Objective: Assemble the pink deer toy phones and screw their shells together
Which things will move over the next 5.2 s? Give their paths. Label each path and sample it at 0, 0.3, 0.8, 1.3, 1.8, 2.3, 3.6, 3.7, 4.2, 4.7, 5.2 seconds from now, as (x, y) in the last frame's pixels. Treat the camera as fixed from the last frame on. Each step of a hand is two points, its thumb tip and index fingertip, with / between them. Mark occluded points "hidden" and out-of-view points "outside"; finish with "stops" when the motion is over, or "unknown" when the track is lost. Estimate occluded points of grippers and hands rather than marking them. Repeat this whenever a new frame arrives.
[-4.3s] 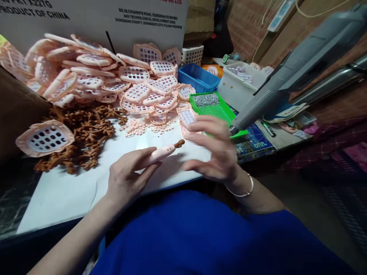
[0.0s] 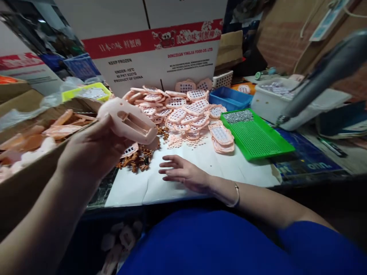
pink phone back shell: hidden (157, 136) (228, 190) (219, 181) (211, 179) (211, 179) (206, 177) (205, 176) (208, 173) (216, 175) (214, 172)
green and brown circuit board: hidden hidden (200, 163) (200, 163) (200, 163) (200, 163) (206, 161) (211, 163) (233, 166) (234, 169) (237, 179)
small round black speaker: hidden (181, 165) (223, 173) (220, 165) (221, 185) (220, 186) (221, 180) (221, 180) hidden hidden hidden
right hand: (163, 175)/(162, 160) (180, 167)/(179, 160) (223, 175)/(219, 172) (220, 164)/(219, 166) (221, 184)/(219, 183) (220, 185)/(219, 186) (206, 159)/(200, 141) (212, 161)/(209, 143) (237, 167)/(230, 147) (237, 167)/(231, 152) (240, 182)/(236, 171)

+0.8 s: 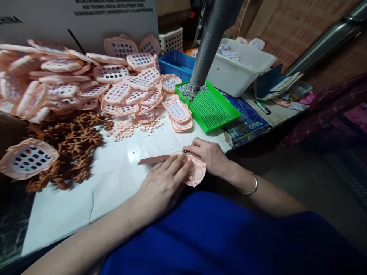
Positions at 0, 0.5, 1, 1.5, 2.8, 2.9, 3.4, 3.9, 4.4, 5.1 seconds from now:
pink phone back shell: (190, 168) (179, 164) (172, 163) (173, 163) (167, 163) (166, 161) (168, 158) (175, 159) stops
green and brown circuit board: (153, 160) (153, 160) (153, 160) (153, 160) (165, 145) (170, 146) (193, 144) (194, 147) (196, 158) (193, 148)
small round black speaker: (185, 152) (180, 146) (183, 166) (183, 167) (183, 161) (183, 161) hidden hidden hidden hidden
left hand: (180, 178)/(192, 162) (167, 174)/(183, 159) (163, 175)/(170, 170) (167, 176)/(171, 172) (183, 178)/(184, 163) (183, 177)/(184, 163) (184, 177)/(184, 164) (180, 162)/(178, 156) (174, 159)/(175, 165) (178, 164)/(178, 163)
right hand: (185, 154)/(182, 151) (178, 144)/(179, 147) (183, 165)/(182, 164) (182, 166)/(182, 166) (163, 143)/(153, 123) (170, 144)/(164, 124) (195, 145)/(187, 123) (195, 145)/(189, 129) (198, 161)/(194, 148) (191, 152)/(196, 144)

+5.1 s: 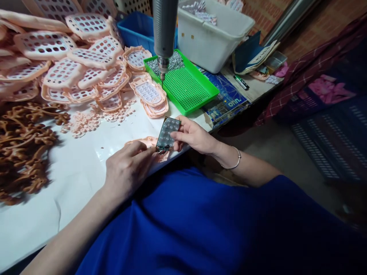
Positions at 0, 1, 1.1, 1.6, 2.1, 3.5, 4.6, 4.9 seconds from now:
pink phone back shell: (149, 145) (145, 148) (145, 147) (145, 148) (144, 150) (144, 150) (143, 156) (144, 157)
green and brown circuit board: (168, 133) (161, 135) (160, 135) (155, 138) (151, 142) (150, 141) (142, 146) (142, 150)
left hand: (154, 153)/(156, 152) (149, 160)/(155, 156) (149, 160)/(155, 157) (148, 161)/(157, 160) (147, 161)/(155, 159) (145, 163)/(156, 158) (133, 166)/(139, 158) (136, 163)/(119, 135)
right hand: (165, 138)/(172, 128) (165, 136)/(153, 122) (164, 134)/(149, 123) (157, 134)/(138, 126) (154, 136)/(133, 131) (151, 140)/(133, 136) (138, 142)/(120, 141) (136, 146)/(130, 143)

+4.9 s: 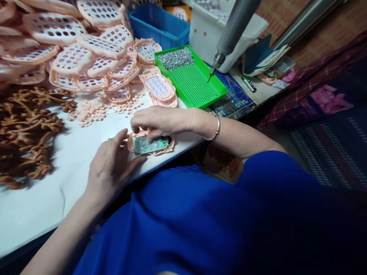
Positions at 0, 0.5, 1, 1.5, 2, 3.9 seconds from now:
grey electric screwdriver: (236, 29) (236, 29) (236, 29) (236, 29) (236, 29) (230, 21)
pink phone back shell: (151, 150) (134, 142) (133, 146) (132, 148) (133, 148) (177, 134)
green and brown circuit board: (149, 144) (148, 144) (147, 143) (145, 144) (145, 144) (172, 133)
left hand: (143, 155)/(130, 126) (140, 155)/(131, 119) (140, 156)/(129, 123) (143, 157)/(128, 124) (142, 155)/(128, 124) (167, 144)/(172, 137)
right hand: (144, 139)/(137, 136) (149, 152)/(136, 137) (151, 154)/(144, 138) (151, 153)/(145, 143) (150, 152)/(146, 144) (218, 12)/(211, 8)

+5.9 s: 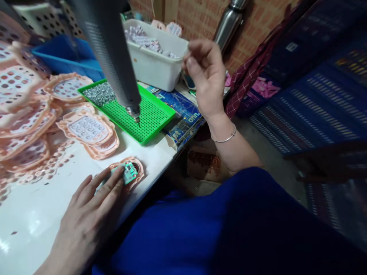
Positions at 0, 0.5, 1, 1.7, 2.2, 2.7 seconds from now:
thin metal blade tool: hidden (177, 104) (192, 102) (155, 175) (150, 179) (157, 151)
left hand: (113, 199)/(127, 183) (115, 196)/(132, 178) (124, 191)/(129, 179) (123, 191)/(126, 182) (123, 192)/(128, 181) (120, 193)/(129, 180)
right hand: (174, 62)/(176, 61) (175, 109)/(170, 102) (197, 108)/(188, 107) (160, 178)/(155, 177) (155, 189)/(153, 185) (173, 160)/(159, 157)

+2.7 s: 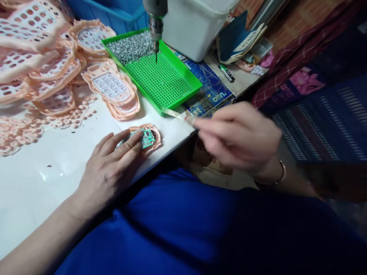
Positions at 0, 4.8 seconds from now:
grey electric screwdriver: (155, 14) outside
left hand: (138, 156)/(147, 146) (129, 158)/(144, 150)
right hand: (203, 131)/(187, 125) (90, 17)/(116, 47)

